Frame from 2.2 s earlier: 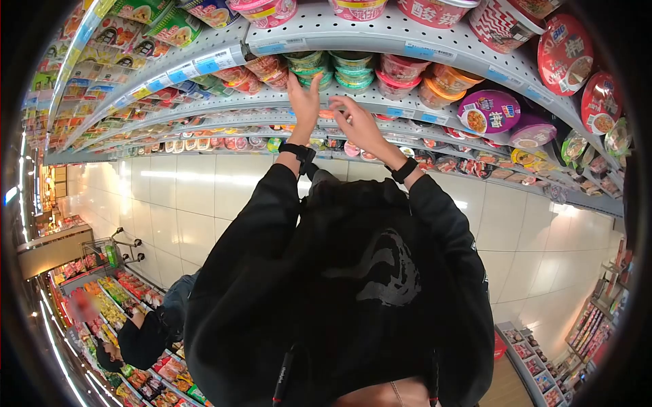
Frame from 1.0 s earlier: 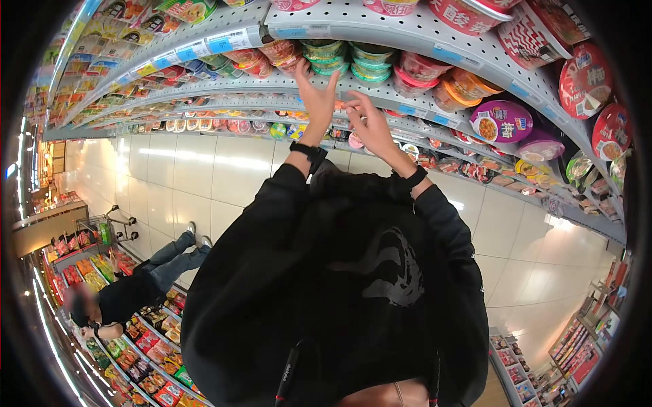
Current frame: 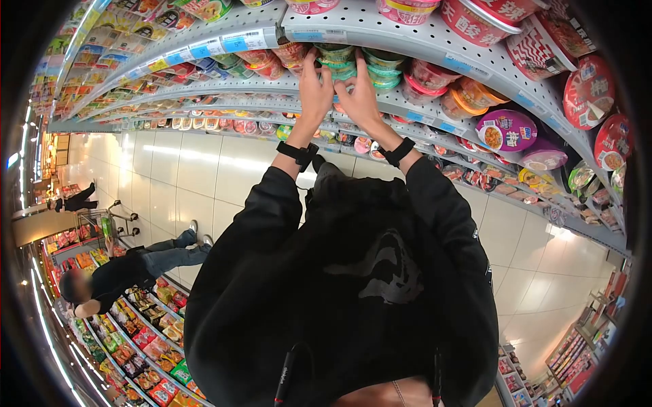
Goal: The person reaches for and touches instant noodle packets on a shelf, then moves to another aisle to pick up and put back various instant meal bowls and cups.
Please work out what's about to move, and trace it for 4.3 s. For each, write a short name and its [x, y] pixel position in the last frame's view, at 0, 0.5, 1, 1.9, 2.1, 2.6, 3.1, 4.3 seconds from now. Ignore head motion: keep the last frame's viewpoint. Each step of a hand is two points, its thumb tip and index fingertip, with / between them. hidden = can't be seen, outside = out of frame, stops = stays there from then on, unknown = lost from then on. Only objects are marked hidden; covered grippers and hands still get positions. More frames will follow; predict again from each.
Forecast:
left hand: [326, 68]/[315, 49] [324, 69]/[313, 52] [289, 62]/[272, 58] [298, 61]/[281, 47] [300, 58]/[283, 47] [295, 58]/[281, 46] [296, 58]/[280, 45] [297, 60]/[286, 49]
right hand: [337, 84]/[359, 54] [343, 93]/[357, 61] [325, 120]/[329, 97] [295, 79]/[318, 67] [294, 76]/[318, 65] [292, 75]/[316, 63] [295, 76]/[315, 67] [292, 75]/[320, 69]

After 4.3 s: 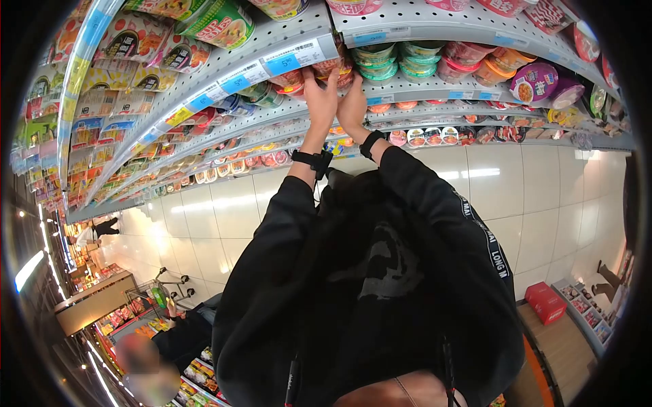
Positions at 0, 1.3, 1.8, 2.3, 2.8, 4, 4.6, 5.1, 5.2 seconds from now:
left hand: [336, 70]/[317, 63] [299, 80]/[274, 74] [298, 80]/[276, 73] [300, 78]/[276, 72] [302, 77]/[276, 70] [301, 76]/[275, 69] [304, 84]/[275, 77] [308, 84]/[273, 78] [309, 83]/[272, 77]
right hand: [329, 88]/[355, 75] [303, 107]/[316, 80] [295, 100]/[308, 82] [295, 99]/[313, 85] [299, 96]/[314, 85] [295, 91]/[314, 83] [305, 107]/[319, 85] [337, 116]/[340, 100] [352, 108]/[362, 88]

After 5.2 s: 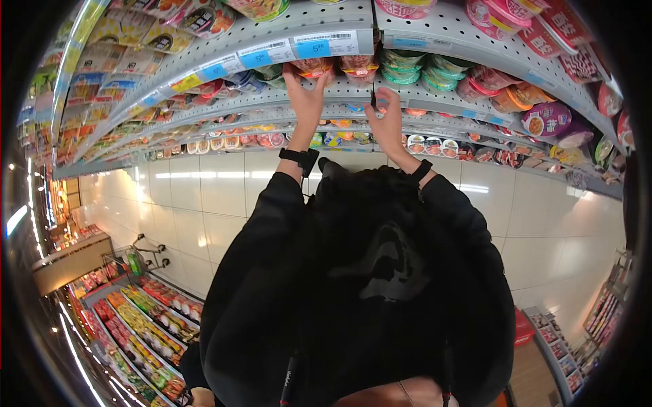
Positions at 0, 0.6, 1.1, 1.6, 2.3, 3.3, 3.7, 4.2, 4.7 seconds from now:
left hand: [329, 72]/[292, 58] [325, 74]/[289, 58] [325, 76]/[295, 59] [323, 75]/[292, 59] [327, 81]/[291, 72] [334, 76]/[306, 72] [333, 75]/[305, 71] [284, 102]/[263, 95] [266, 78]/[252, 68]
right hand: [367, 106]/[381, 88] [351, 86]/[376, 69] [356, 82]/[377, 70] [350, 85]/[377, 71] [365, 108]/[374, 100] [356, 95]/[376, 77] [347, 82]/[374, 68] [358, 109]/[366, 93] [275, 103]/[295, 80]

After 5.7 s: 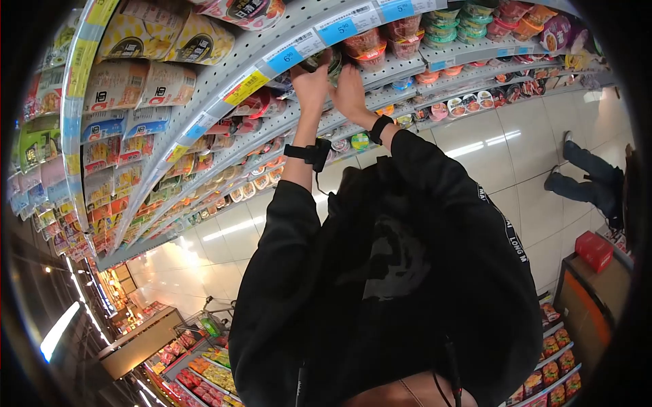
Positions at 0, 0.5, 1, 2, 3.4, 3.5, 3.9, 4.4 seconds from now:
stack of dark blue meal cups: [282, 86] [282, 86] [282, 86] [282, 86] [296, 84] stops
left hand: [334, 51]/[303, 46] [335, 51]/[297, 45] [335, 51]/[296, 44] [340, 73]/[303, 64] [288, 70]/[271, 70] stops
right hand: [324, 83]/[342, 72] [321, 82]/[344, 69] [323, 82]/[344, 66] [331, 86]/[347, 71] [292, 101]/[311, 86] stops

